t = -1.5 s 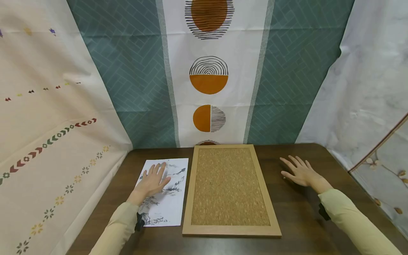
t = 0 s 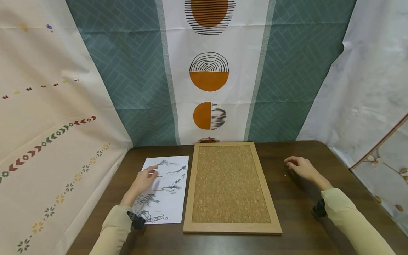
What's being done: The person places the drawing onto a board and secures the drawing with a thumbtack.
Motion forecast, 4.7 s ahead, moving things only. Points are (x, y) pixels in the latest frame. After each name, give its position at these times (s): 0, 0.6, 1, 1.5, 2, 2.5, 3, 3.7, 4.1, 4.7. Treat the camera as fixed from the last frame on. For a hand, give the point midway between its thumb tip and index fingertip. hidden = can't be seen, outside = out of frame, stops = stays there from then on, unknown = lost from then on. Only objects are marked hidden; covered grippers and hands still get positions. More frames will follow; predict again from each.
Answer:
ink landscape drawing on white paper: (162, 187) (162, 187) (162, 187) (161, 187) (161, 187) (161, 187) (158, 185) (157, 179) (163, 176) (174, 175)
small metal thumbtack: (285, 175) (285, 175) (285, 175) (284, 175) (283, 175) (281, 173) (278, 170) (274, 165) (274, 161) (274, 158)
left hand: (155, 170) (144, 175) (139, 177) (137, 183) (138, 185) (136, 183) (131, 180) (130, 179) (138, 178) (148, 177)
right hand: (284, 162) (285, 172) (284, 175) (283, 177) (281, 176) (281, 174) (277, 170) (273, 165) (273, 161) (274, 158)

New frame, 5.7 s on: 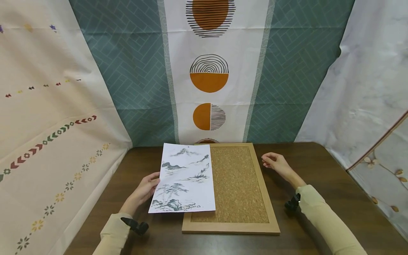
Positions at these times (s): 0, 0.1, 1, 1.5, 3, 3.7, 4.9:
ink landscape drawing on white paper: (186, 176) (187, 176) (198, 177) (206, 176) (222, 179) (224, 180) (226, 182)
small metal thumbtack: (262, 158) (261, 157) (256, 155) (253, 154) (247, 153) (245, 154) (242, 154)
left hand: (159, 177) (160, 176) (172, 174) (179, 173) (196, 174) (199, 173) (200, 172)
right hand: (261, 158) (260, 157) (255, 155) (252, 154) (246, 153) (244, 154) (241, 154)

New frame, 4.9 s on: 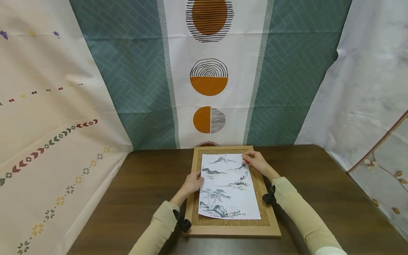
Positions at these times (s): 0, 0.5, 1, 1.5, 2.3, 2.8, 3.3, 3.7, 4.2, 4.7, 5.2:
small metal thumbtack: (242, 157) (238, 157) (235, 157) (233, 157) (228, 156) (225, 155) stops
right hand: (241, 156) (236, 157) (234, 159) (231, 159) (227, 156) (225, 156) (224, 155) (225, 154) (225, 155) (225, 156) (230, 154)

